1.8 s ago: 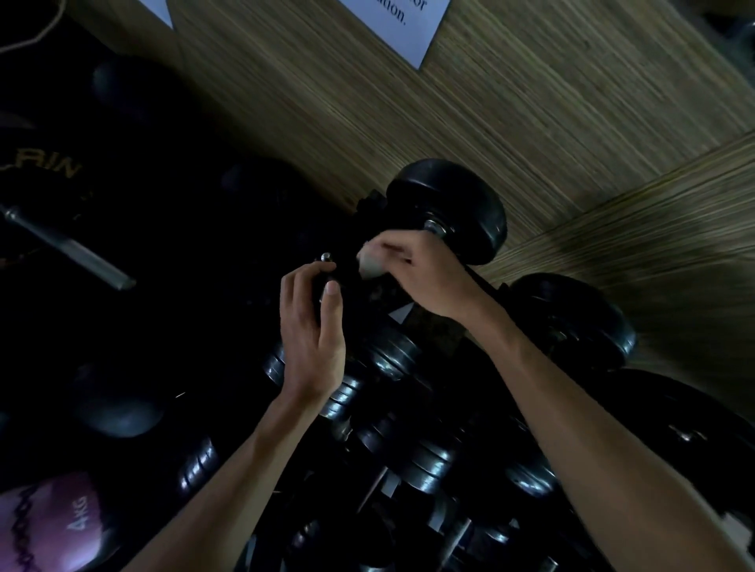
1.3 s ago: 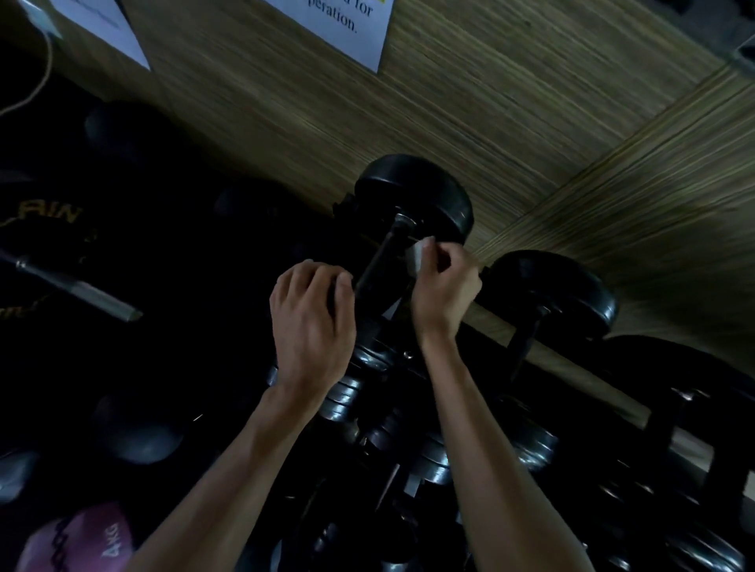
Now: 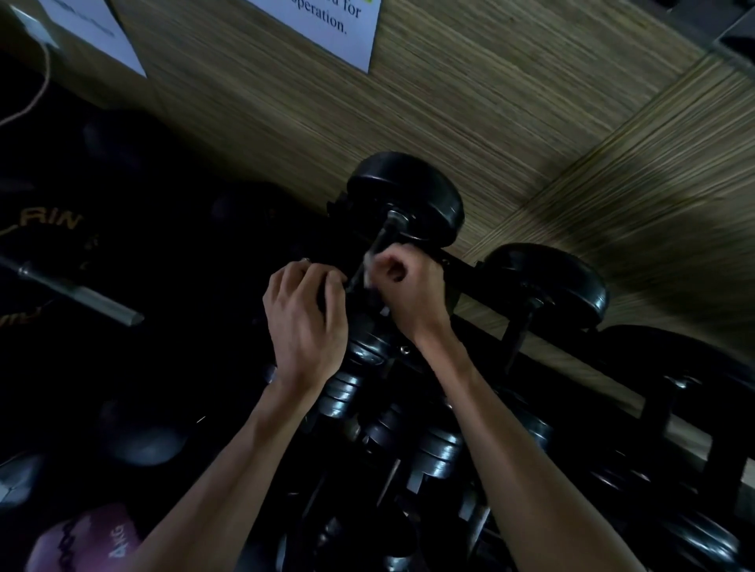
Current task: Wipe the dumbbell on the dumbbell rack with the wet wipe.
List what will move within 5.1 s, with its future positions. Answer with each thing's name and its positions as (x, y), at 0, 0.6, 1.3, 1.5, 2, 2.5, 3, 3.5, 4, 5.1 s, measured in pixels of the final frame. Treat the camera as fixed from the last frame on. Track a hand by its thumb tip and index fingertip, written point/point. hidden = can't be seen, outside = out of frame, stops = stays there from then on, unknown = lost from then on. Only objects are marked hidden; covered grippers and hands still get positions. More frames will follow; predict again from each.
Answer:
small white wet wipe: (369, 270) (360, 286) (380, 289) (392, 314) (338, 475) (311, 421) (301, 421) (304, 416) (294, 436) (272, 451)
left hand: (324, 273)/(340, 283) (324, 274)/(339, 284) (317, 282)/(332, 279) (312, 323)/(306, 285) (274, 487)/(268, 461) (252, 452)/(249, 433) (252, 451)/(253, 434) (252, 452)/(252, 438) (251, 453)/(250, 440) (249, 451)/(246, 437)
right hand: (368, 260)/(372, 271) (358, 293)/(358, 288) (389, 283)/(383, 279) (404, 319)/(399, 306) (351, 468)/(346, 451) (313, 419)/(312, 414) (306, 415)/(302, 412) (310, 407)/(300, 411) (297, 432)/(284, 437) (285, 460)/(272, 441)

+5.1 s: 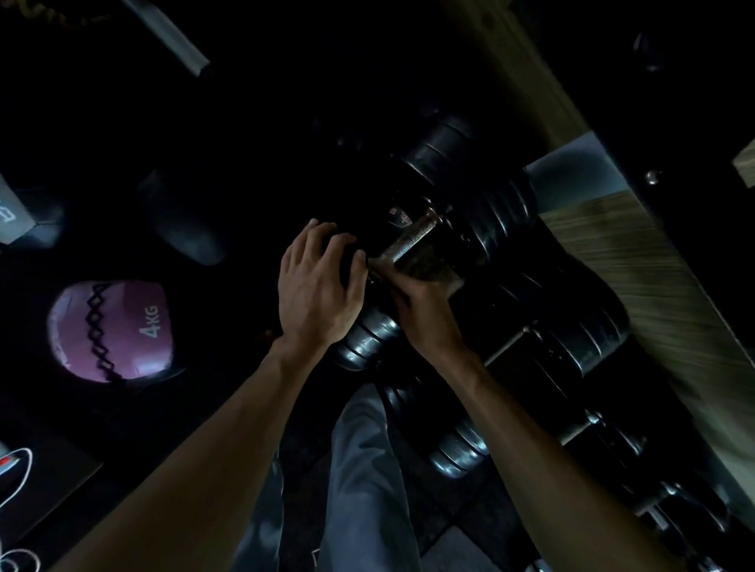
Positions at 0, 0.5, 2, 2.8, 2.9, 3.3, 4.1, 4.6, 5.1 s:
small white wet wipe: (375, 269) (411, 234) (393, 230) (392, 234) (389, 232) (383, 225) (375, 239) (360, 252) (364, 255)
left hand: (357, 252)/(348, 240) (356, 252)/(349, 241) (334, 238)/(337, 229) stops
right hand: (392, 286)/(377, 258) (413, 253)/(413, 231) (412, 231)/(398, 219) (393, 246)/(398, 231) (393, 238)/(397, 241) (384, 215)/(390, 231) (384, 229)/(379, 240) (354, 248)/(367, 267) (365, 244)/(363, 256)

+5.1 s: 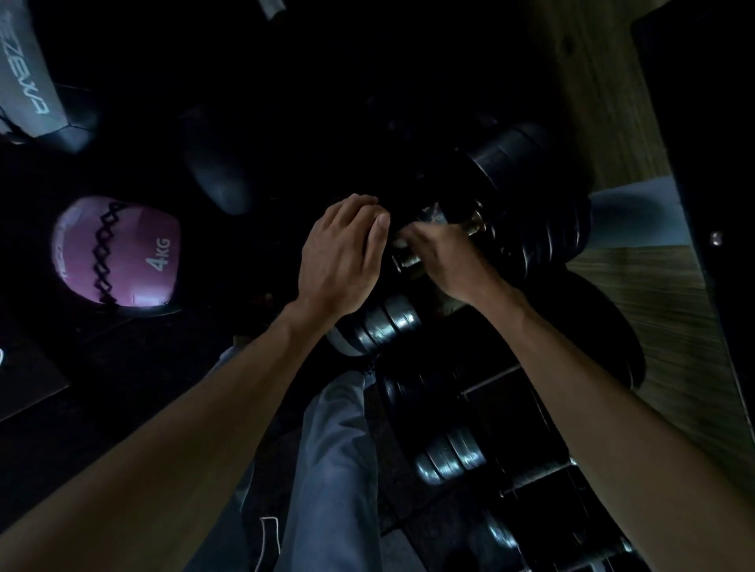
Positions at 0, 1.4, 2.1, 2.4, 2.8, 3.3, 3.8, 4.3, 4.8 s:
small white wet wipe: (401, 242) (456, 319) (532, 378) (508, 391) (493, 386) (518, 379) (531, 378) (540, 378) hidden
left hand: (378, 213)/(383, 213) (406, 273)/(405, 250) (484, 388)/(475, 360) (488, 390)/(478, 367) (486, 389)/(477, 368) (486, 389)/(478, 371) (486, 390)/(477, 373) (460, 380)/(447, 350) (448, 379)/(438, 344)
right hand: (406, 231)/(399, 243) (474, 311)/(456, 299) (548, 378)/(523, 383) (520, 383)/(500, 395) (508, 380)/(491, 380) (529, 375)/(513, 377) (545, 373)/(528, 382) (540, 389)/(540, 368) (490, 392)/(478, 365)

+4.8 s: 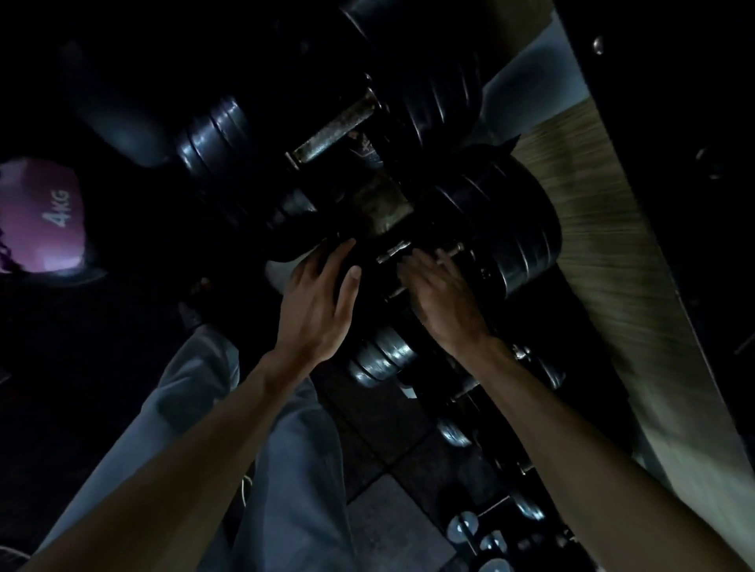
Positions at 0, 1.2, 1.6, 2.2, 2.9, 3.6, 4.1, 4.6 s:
right hand: (421, 293)/(404, 265) (418, 290)/(397, 279) (415, 303)/(393, 282) (426, 290)/(427, 258) (425, 291)/(428, 259) (421, 296)/(415, 265) (419, 307)/(407, 278) (408, 326)/(395, 302)

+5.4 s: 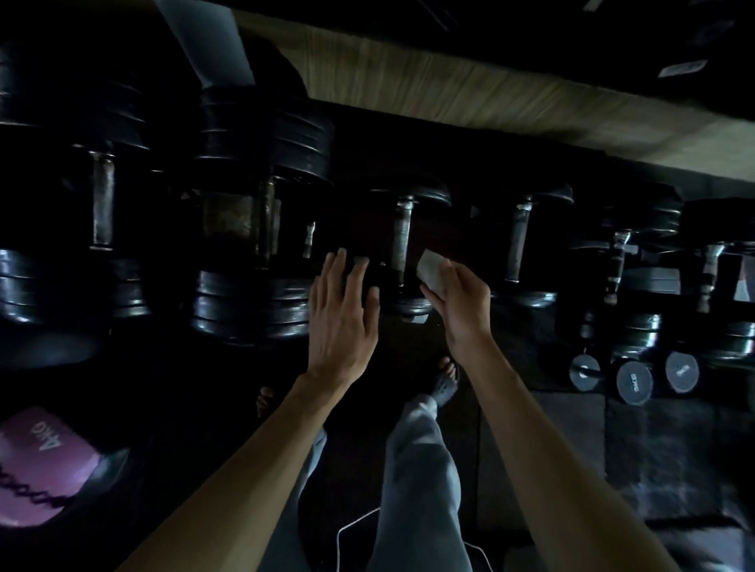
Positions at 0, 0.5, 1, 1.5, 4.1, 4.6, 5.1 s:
small white wet wipe: (431, 271) (422, 227) (418, 221) (414, 250) (405, 220) hidden hidden
left hand: (372, 288)/(360, 260) (401, 259)/(386, 249) (384, 266)/(386, 262) (372, 282)/(381, 270) unknown
right hand: (444, 263)/(431, 263) (429, 220)/(427, 236) (421, 210)/(417, 228) (415, 241)/(411, 260) (399, 220)/(398, 216) unknown

